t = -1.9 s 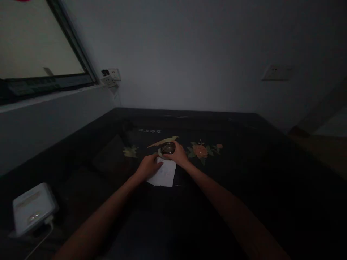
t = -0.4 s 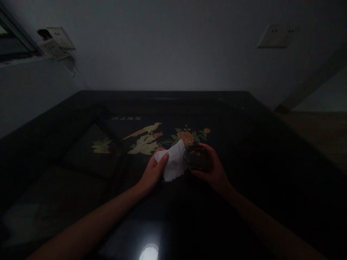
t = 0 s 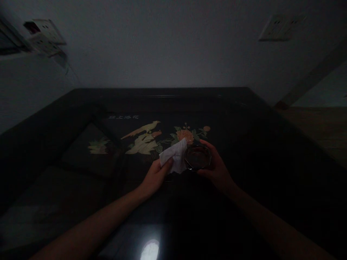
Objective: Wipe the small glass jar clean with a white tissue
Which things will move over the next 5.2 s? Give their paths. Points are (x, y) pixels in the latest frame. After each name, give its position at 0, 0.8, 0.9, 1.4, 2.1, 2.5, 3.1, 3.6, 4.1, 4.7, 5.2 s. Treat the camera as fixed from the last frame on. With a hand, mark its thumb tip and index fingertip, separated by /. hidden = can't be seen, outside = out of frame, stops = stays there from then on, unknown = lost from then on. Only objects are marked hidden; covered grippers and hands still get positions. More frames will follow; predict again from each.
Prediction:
small round glass jar: (197, 158) (199, 160) (198, 161) (196, 165) (195, 166) (194, 167) (194, 167) (195, 167) (193, 168) (195, 166) (195, 165)
white tissue: (175, 156) (189, 177) (189, 181) (192, 181) (182, 176) (185, 180) (194, 186) (183, 175) (187, 183) (193, 175) (195, 175)
left hand: (174, 159)/(177, 162) (182, 183)/(194, 172) (183, 183)/(197, 175) (184, 195)/(199, 180) (184, 186)/(193, 176) (186, 190)/(196, 179) (186, 203)/(202, 182) (184, 188)/(195, 177) (187, 193)/(199, 181) (189, 187)/(198, 176) (191, 188)/(197, 177)
right hand: (195, 172)/(200, 143) (202, 163)/(190, 152) (206, 164)/(190, 152) (207, 170)/(189, 154) (205, 166)/(188, 155) (205, 165)/(188, 155) (204, 164)/(189, 155) (203, 163)/(188, 155) (202, 166)/(187, 156) (206, 157)/(189, 153) (209, 156)/(190, 152)

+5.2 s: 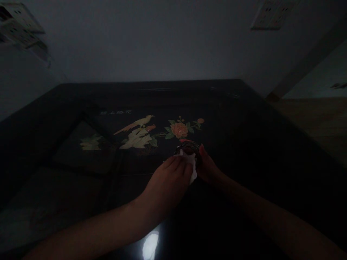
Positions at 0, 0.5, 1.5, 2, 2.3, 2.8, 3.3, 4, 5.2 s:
left hand: (184, 175)/(191, 165) (187, 176)/(196, 168) (193, 169)/(198, 165) (182, 172)/(188, 162) (187, 176)/(195, 166) (196, 175)/(199, 167) (182, 171)/(190, 160) (197, 180)/(199, 172) (191, 166)/(198, 167)

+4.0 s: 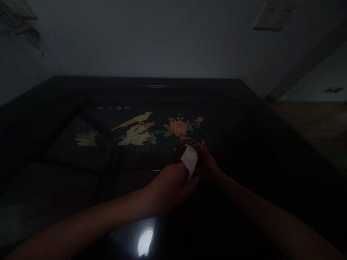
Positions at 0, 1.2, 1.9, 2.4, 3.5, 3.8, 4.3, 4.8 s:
small round glass jar: (188, 153) (189, 152) (190, 152) (189, 153) (191, 149) (193, 148) (192, 151) (191, 153)
white tissue: (189, 160) (187, 156) (187, 156) (189, 162) (179, 148) (185, 149) (187, 157) (193, 162)
left hand: (197, 177)/(199, 169) (191, 164)/(198, 165) (183, 169)/(190, 158) (195, 175)/(202, 158) (171, 157)/(176, 158) (180, 156)/(189, 149) (182, 170)/(188, 167) (190, 179)/(199, 173)
right hand: (203, 139)/(184, 140) (202, 140)/(185, 139) (201, 139)/(185, 139) (202, 139)/(184, 139) (197, 148)/(184, 142) (208, 139)/(187, 146) (205, 142)/(181, 148) (206, 140)/(180, 146)

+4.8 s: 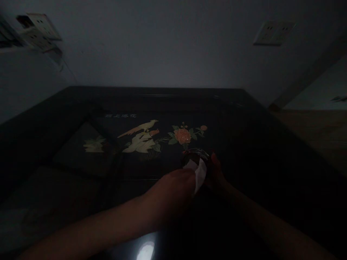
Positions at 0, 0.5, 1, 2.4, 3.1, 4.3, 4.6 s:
white tissue: (198, 173) (192, 167) (191, 166) (193, 167) (191, 162) stops
left hand: (195, 190)/(204, 184) (188, 180)/(197, 167) (197, 177)/(202, 181) (196, 180)/(205, 177) (187, 176)/(197, 164) stops

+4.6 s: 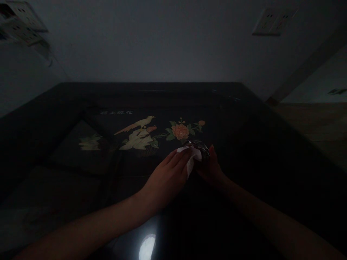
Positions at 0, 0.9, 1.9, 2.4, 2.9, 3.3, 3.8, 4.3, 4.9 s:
white tissue: (190, 157) (189, 161) (193, 166) (187, 162) (181, 153) (188, 161) (185, 157) (189, 156) (188, 163)
left hand: (186, 171)/(194, 158) (184, 172)/(196, 163) (186, 178)/(190, 177) (183, 171)/(183, 174) (190, 163)/(186, 168) (181, 174)/(190, 169) (181, 172)/(186, 168) (191, 171)/(197, 174) (184, 174)/(193, 167)

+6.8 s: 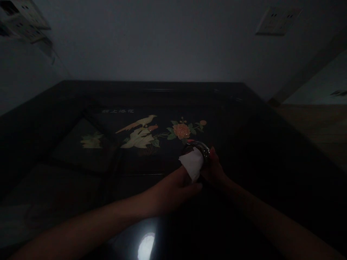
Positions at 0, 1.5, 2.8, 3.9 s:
left hand: (203, 186)/(207, 168) (200, 192)/(208, 165) (194, 187)/(207, 164) (196, 175)/(206, 169)

